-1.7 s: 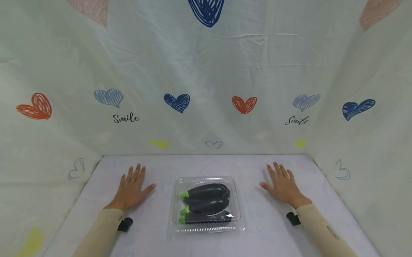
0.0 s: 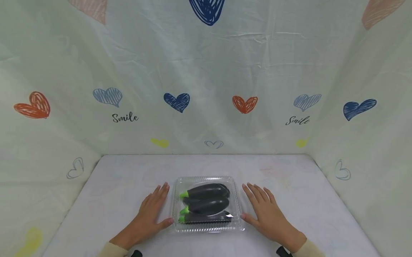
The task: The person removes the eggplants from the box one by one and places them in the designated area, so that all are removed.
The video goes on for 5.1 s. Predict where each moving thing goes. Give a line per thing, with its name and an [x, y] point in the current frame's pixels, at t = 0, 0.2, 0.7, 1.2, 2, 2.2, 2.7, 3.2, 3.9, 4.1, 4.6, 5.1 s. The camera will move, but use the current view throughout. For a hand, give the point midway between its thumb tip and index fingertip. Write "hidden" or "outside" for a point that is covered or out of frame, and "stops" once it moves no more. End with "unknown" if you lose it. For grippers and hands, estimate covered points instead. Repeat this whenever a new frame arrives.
left hand: [169, 204] [173, 208] [179, 212] [180, 212] [180, 213] [180, 212] [181, 211] [181, 210] [180, 209] stops
right hand: [240, 201] [238, 205] [232, 215] [231, 212] [229, 215] [229, 214] [230, 211] [231, 209] stops

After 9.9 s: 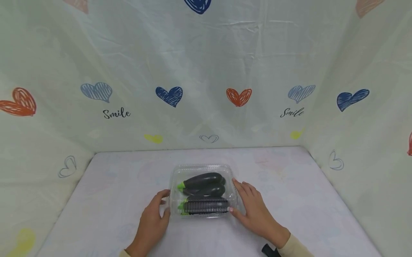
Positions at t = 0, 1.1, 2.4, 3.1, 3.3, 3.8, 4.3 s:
left hand: [165, 202] [167, 197] [168, 197] [169, 201] [168, 205] [169, 207] [170, 210]
right hand: [230, 196] [234, 179] [233, 159] [231, 157] [230, 159] [224, 174] [212, 200]

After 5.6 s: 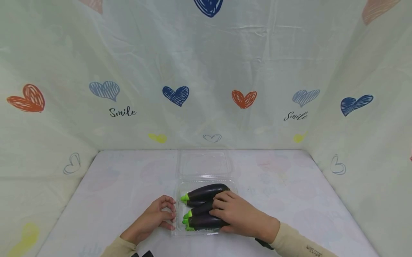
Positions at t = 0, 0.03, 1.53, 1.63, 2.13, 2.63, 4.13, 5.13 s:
dark purple eggplant with green stem: [210, 221] [210, 221] [219, 206] [224, 202] [242, 183] [253, 171] [258, 167] [257, 167]
right hand: [213, 226] [213, 226] [226, 208] [230, 203] [247, 185] [258, 173] [262, 169] [262, 168]

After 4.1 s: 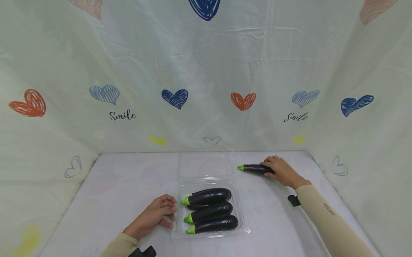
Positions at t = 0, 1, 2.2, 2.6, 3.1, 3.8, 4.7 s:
right hand: [263, 171] [263, 169] [262, 173] [257, 173] [240, 180] [221, 192] [206, 201]

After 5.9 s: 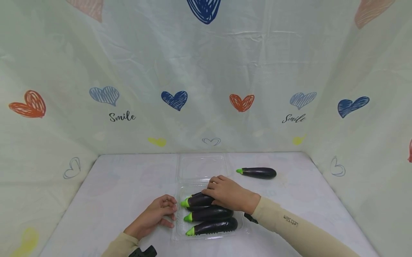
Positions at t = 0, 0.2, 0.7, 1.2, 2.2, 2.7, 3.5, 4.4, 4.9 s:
dark purple eggplant with green stem: [206, 198] [207, 198] [210, 192] [222, 186] [252, 177] [260, 179] [259, 182] stops
right hand: [205, 199] [206, 200] [213, 193] [225, 189] [257, 179] [265, 181] [263, 184] stops

